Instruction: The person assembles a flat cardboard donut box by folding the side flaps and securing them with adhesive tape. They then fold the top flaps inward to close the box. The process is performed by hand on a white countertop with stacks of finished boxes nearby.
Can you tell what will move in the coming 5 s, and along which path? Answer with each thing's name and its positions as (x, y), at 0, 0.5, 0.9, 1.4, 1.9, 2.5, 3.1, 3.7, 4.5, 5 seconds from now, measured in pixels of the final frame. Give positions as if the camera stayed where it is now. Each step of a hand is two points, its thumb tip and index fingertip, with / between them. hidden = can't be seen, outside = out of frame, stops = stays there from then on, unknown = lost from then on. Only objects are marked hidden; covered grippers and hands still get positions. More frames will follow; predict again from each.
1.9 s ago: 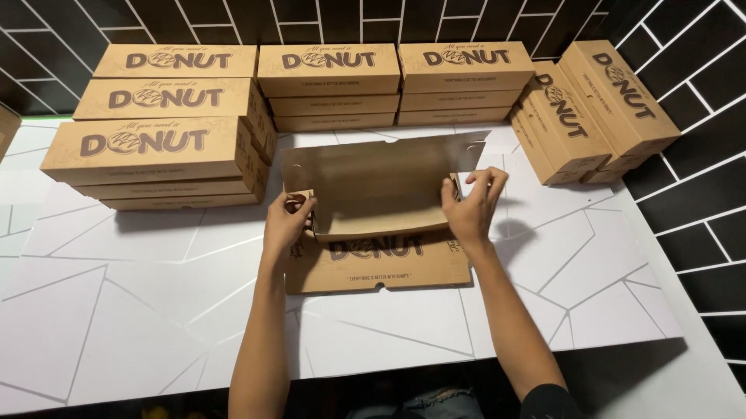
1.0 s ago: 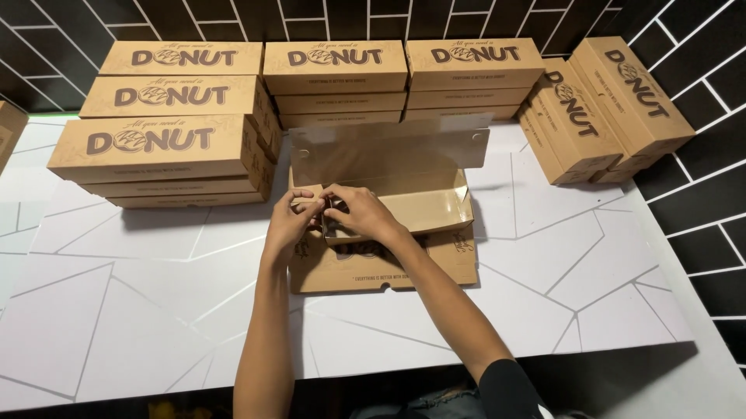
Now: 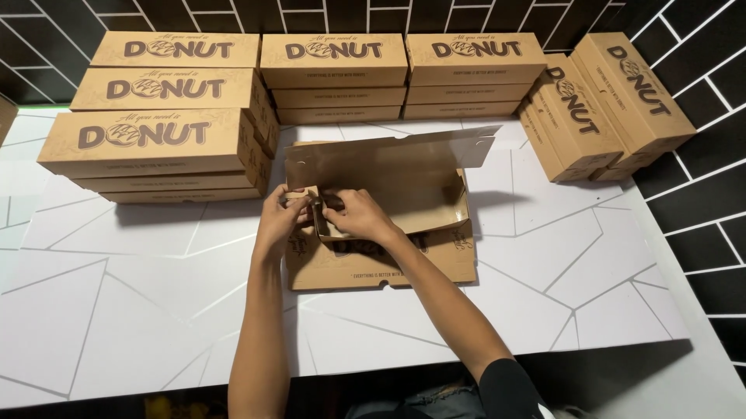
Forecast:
left hand: (311, 198)/(305, 189) (317, 199)/(313, 194) (329, 197)/(315, 195) (326, 198)/(315, 199) (323, 202)/(312, 204) (465, 200)/(458, 186) (470, 201)/(452, 198) (466, 195)/(452, 186) stops
right hand: (320, 210)/(333, 216) (321, 212)/(339, 220) (325, 208)/(326, 205) (450, 170)/(455, 174) (463, 188)/(463, 190) (464, 189)/(463, 191) (473, 184)/(466, 189) (473, 186)/(466, 190) (466, 192)/(463, 192) (462, 192)/(462, 192)

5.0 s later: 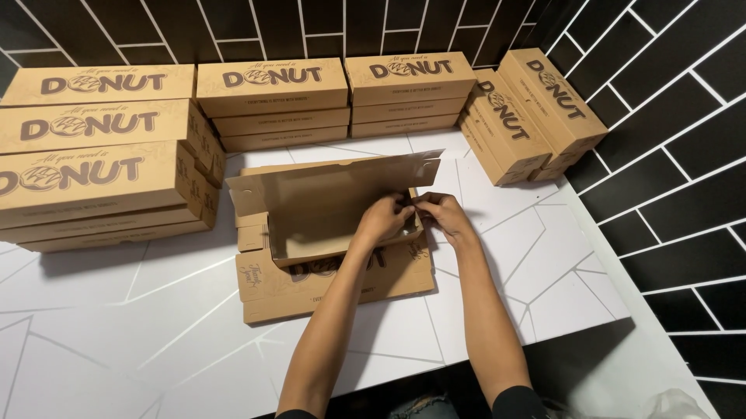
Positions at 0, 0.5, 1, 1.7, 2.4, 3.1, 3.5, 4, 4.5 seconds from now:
partly folded brown cardboard donut box: (338, 208) (339, 206) (336, 206) (341, 210) (344, 215) (352, 227) (358, 247) (388, 211) (381, 220)
left hand: (411, 207)/(400, 199) (408, 219)/(407, 210) (406, 222)/(403, 224) (255, 220)/(206, 201) (253, 225)/(247, 215) (273, 223)/(264, 240) (285, 237)/(273, 253) (235, 205)/(246, 208) (264, 213)/(266, 217)
right hand: (411, 205)/(411, 205) (409, 206)/(410, 205) (409, 202)/(417, 202) (415, 201)/(443, 165) (419, 192)/(434, 178) (427, 185)/(452, 159) (357, 230)/(355, 196) (385, 194)/(379, 169) (395, 222)/(408, 214)

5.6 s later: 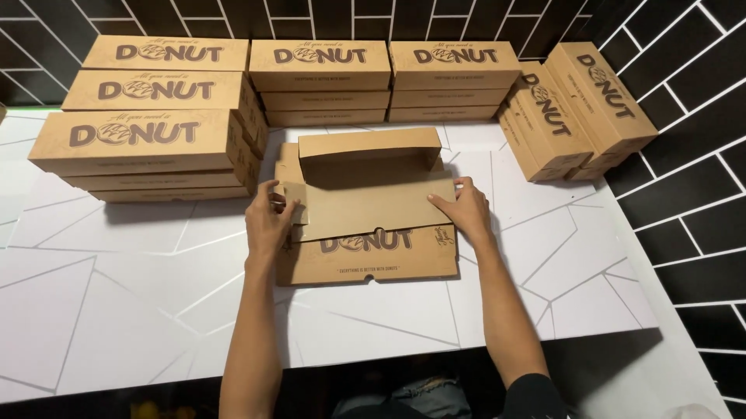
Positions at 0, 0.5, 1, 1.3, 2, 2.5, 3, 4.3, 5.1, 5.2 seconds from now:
partly folded brown cardboard donut box: (369, 186) (370, 186) (369, 184) (369, 185) (369, 188) (370, 187) (369, 187) (373, 168) stops
left hand: (294, 203)/(276, 182) (309, 202)/(290, 195) (313, 203)/(311, 198) (314, 205)/(311, 195) (315, 206)/(310, 191) (321, 203)/(309, 182) (300, 213)/(307, 214) (332, 219)/(330, 216) stops
right hand: (428, 197)/(456, 184) (430, 198)/(449, 175) (431, 190)/(426, 186) (426, 194)/(427, 178) (424, 200)/(430, 186) (423, 198)/(432, 177) (439, 200)/(440, 187) (343, 230)/(360, 201) (382, 204)/(405, 184) (360, 221)/(381, 198)

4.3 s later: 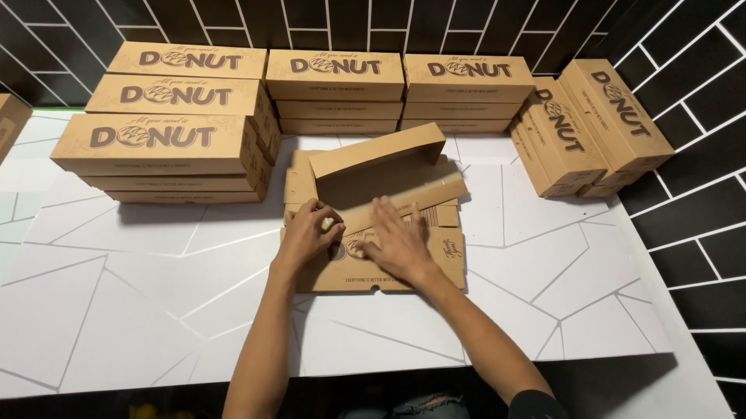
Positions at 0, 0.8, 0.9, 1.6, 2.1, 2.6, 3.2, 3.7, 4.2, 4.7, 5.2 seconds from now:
right hand: (353, 239)/(370, 211) (393, 214)/(416, 195) (370, 231)/(392, 208) (364, 240)/(389, 207) (401, 225)/(430, 202) (351, 249)/(375, 210) (325, 269)/(348, 225) (405, 216)/(432, 197) (412, 210)/(428, 198) (330, 263)/(350, 228) (410, 205)/(435, 194)

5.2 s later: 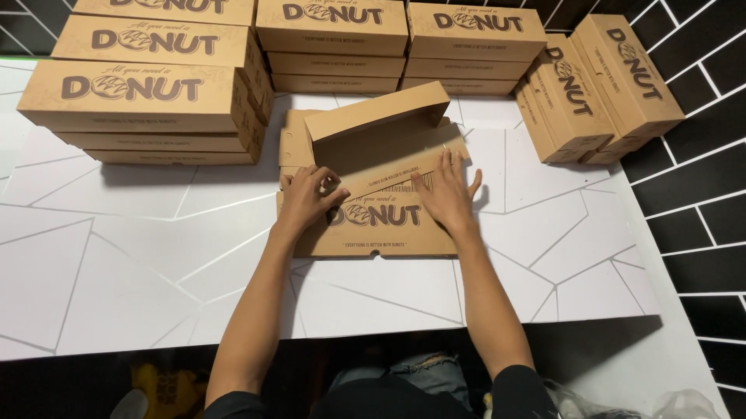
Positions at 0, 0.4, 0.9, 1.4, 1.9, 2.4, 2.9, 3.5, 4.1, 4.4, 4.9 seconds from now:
right hand: (412, 168)/(437, 157) (343, 214)/(355, 188) (371, 193)/(395, 166) (444, 160)/(463, 154) (336, 217)/(348, 191) (405, 174)/(425, 159) (407, 172)/(426, 159) (347, 206)/(361, 182) (346, 206)/(365, 180) (365, 192)/(386, 168) (372, 190)/(394, 167)

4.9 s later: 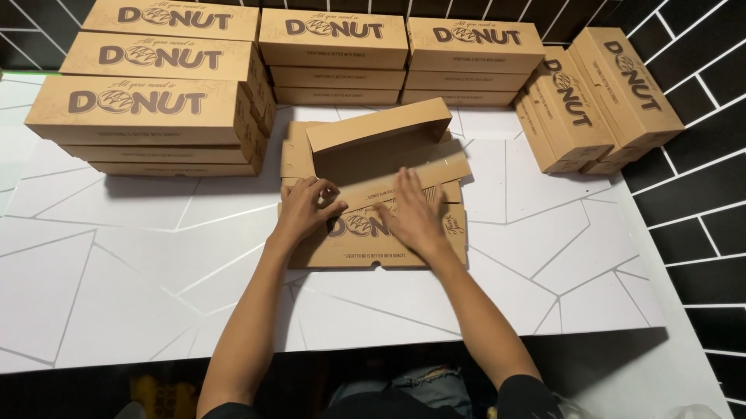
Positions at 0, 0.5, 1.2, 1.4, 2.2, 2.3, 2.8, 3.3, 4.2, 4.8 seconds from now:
right hand: (373, 201)/(395, 179) (417, 176)/(441, 165) (392, 185)/(411, 169) (432, 172)/(454, 165) (428, 174)/(450, 163) (411, 179)/(432, 168) (391, 188)/(407, 174) (360, 212)/(378, 187) (336, 228)/(352, 198) (419, 175)/(438, 166)

